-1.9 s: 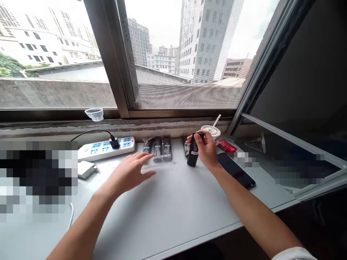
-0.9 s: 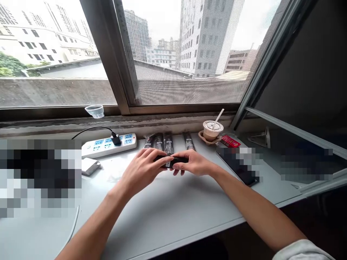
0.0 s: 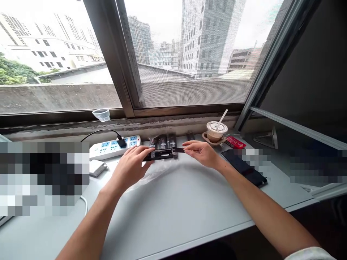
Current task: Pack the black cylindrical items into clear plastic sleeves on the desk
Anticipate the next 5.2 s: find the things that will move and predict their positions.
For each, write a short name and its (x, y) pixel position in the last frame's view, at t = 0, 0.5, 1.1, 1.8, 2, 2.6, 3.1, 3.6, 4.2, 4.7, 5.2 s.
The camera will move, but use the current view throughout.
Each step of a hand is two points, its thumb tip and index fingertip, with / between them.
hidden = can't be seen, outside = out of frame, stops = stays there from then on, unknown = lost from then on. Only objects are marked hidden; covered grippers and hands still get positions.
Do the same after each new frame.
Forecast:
black remote control: (158, 155) (159, 154) (159, 153) (173, 159) (174, 160) (178, 163) (178, 165) (185, 137) (189, 146) stops
clear plastic sleeve: (156, 173) (156, 173) (156, 173) hidden hidden hidden hidden (161, 165) (161, 172) (163, 171) (164, 176)
black battery cover: (179, 150) (180, 150) (179, 153) (180, 157) hidden hidden hidden hidden hidden hidden hidden
left hand: (153, 160)/(155, 150) (152, 161)/(154, 151) (152, 160)/(154, 150) (167, 167)/(175, 154) (167, 168)/(175, 154) (172, 171)/(181, 158) (172, 173)/(181, 160) (165, 163)/(157, 163) (167, 173)/(171, 157) (164, 168)/(172, 152) (169, 173)/(179, 156)
right hand: (186, 152)/(183, 153) (185, 156)/(182, 156) (186, 151)/(182, 146) (181, 152)/(182, 154) (181, 151)/(184, 156) (181, 153)/(182, 159) (180, 156)/(178, 163) (191, 140)/(191, 136) (185, 149)/(199, 131) (190, 141)/(205, 128) (187, 144)/(199, 131)

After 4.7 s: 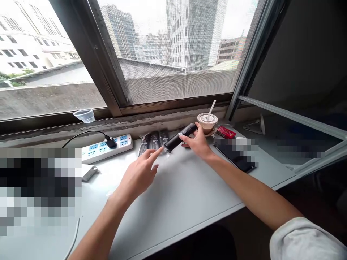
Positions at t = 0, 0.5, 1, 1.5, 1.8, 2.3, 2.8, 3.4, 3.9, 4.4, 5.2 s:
black remote control: (181, 137) (180, 139) (173, 145) (169, 161) (171, 165) (174, 204) (171, 195) (177, 184) (175, 167) (177, 142) (178, 135)
clear plastic sleeve: (153, 168) (154, 172) (152, 188) (165, 199) (175, 200) (174, 204) (171, 193) (176, 184) (175, 167) (177, 142) (178, 135)
left hand: (156, 164)/(163, 148) (162, 169)/(170, 151) (164, 159)/(165, 149) (166, 157)/(167, 157) (167, 160)/(169, 161) (167, 157)/(164, 160) (160, 151)/(156, 149) (160, 153)/(162, 159) (172, 151)/(166, 146) (175, 132)/(172, 129) (165, 145)/(157, 140)
right hand: (181, 135)/(196, 121) (177, 139)/(189, 125) (173, 146)/(182, 125) (171, 147)/(170, 135) (168, 155)/(168, 138) (168, 158)/(170, 162) (169, 161)/(163, 159) (176, 156)/(174, 159) (186, 137)/(182, 138) (179, 153)/(174, 152) (179, 147)/(178, 145)

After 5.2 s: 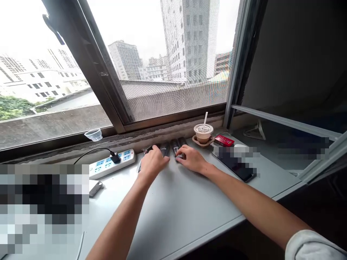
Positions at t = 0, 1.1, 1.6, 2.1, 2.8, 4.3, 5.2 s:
black remote control: (165, 151) (161, 161) (169, 154) (166, 153) (158, 160) (142, 163) (142, 165)
clear plastic sleeve: (165, 151) (132, 158) (146, 168) (166, 183) (153, 189) stops
left hand: (164, 157)/(157, 152) (123, 140)/(116, 128) (150, 174)/(154, 161) (166, 191)/(171, 177) (162, 171)/(167, 162) (145, 170)/(148, 160) (146, 171)/(149, 161)
right hand: (178, 158)/(177, 157) (172, 162)/(168, 158) (177, 148)/(179, 147) (171, 161)/(171, 155) (166, 167)/(167, 163) (174, 162)/(173, 163) (173, 161)/(170, 154)

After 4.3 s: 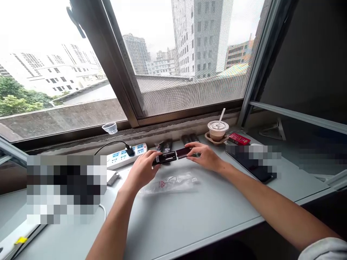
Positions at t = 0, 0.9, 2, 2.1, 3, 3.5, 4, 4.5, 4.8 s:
black remote control: (165, 157) (166, 159) (189, 162) (187, 149) (193, 151) (188, 156) (185, 164) (186, 173) (187, 190)
clear plastic sleeve: (170, 183) (170, 183) (170, 183) (170, 183) (168, 193) (173, 207) (184, 202) (188, 202) (188, 202)
left hand: (159, 164)/(162, 154) (161, 165)/(163, 156) (182, 168)/(187, 163) (183, 170)/(186, 163) (185, 180)/(184, 161) (183, 167)/(184, 161) (181, 164)/(180, 163) (182, 165)/(182, 167) (182, 163)/(179, 166)
right hand: (188, 158)/(187, 159) (188, 157)/(184, 150) (188, 161)/(181, 155) (192, 151)/(186, 142) (188, 151)/(200, 132) (185, 157)/(192, 137) (184, 160)/(185, 142) (184, 158)/(182, 150) (184, 159)/(185, 163)

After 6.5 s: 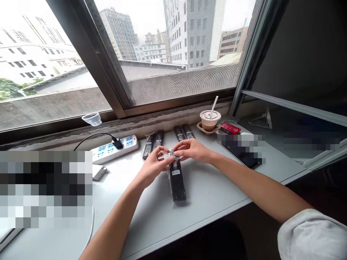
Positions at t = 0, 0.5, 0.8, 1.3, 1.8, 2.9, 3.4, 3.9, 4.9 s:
black remote control: (177, 178) (168, 152) (172, 141) (169, 137) stops
black remote control: (158, 140) (160, 139) (161, 139) (162, 138) (148, 134) (169, 154) (190, 138) (177, 146) (172, 150)
clear plastic sleeve: (177, 178) (168, 152) (172, 141) (169, 137) stops
clear plastic sleeve: (158, 140) (160, 139) (161, 139) (162, 138) (149, 134) (148, 160) (160, 162) (157, 175) (157, 175)
left hand: (175, 157)/(169, 153) (168, 139)/(167, 136) (168, 131)/(166, 129) (165, 140)/(158, 138) (145, 134)/(141, 130) (161, 162)/(164, 149) (157, 167)/(160, 156) (169, 168)/(171, 156) (158, 157)/(174, 147)
right hand: (174, 154)/(173, 152) (177, 149)/(175, 150) (176, 160)/(174, 162) (176, 161)/(173, 161) (175, 145)/(174, 149) (178, 155)/(177, 151) (186, 131)/(187, 131) (177, 152)/(171, 136) (175, 153)/(174, 153)

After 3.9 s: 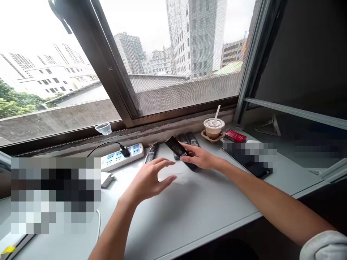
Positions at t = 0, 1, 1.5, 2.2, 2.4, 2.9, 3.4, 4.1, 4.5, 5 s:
black remote control: (182, 153) (177, 158) (162, 155) (161, 157) (161, 157) (162, 157) (168, 157) (180, 164) (190, 152) (188, 150)
clear plastic sleeve: (173, 177) (173, 177) (173, 177) (173, 177) (173, 177) (173, 177) (173, 177) (173, 177) (167, 183) (153, 189)
left hand: (174, 175)/(176, 164) (163, 164)/(179, 155) (154, 162)/(159, 151) (153, 164)/(157, 153) (153, 164)/(157, 153) (154, 163)/(157, 153) (158, 164)/(163, 154) (170, 168)/(179, 161) (176, 185)/(179, 171) (175, 178)/(177, 163)
right hand: (182, 160)/(176, 143) (180, 161)/(179, 161) (184, 154)/(184, 153) (185, 156)/(180, 145) (186, 157)/(179, 143) (186, 155)/(180, 142) (182, 151)/(181, 152) (182, 161)/(176, 153) (192, 155)/(188, 133) (186, 152)/(195, 133)

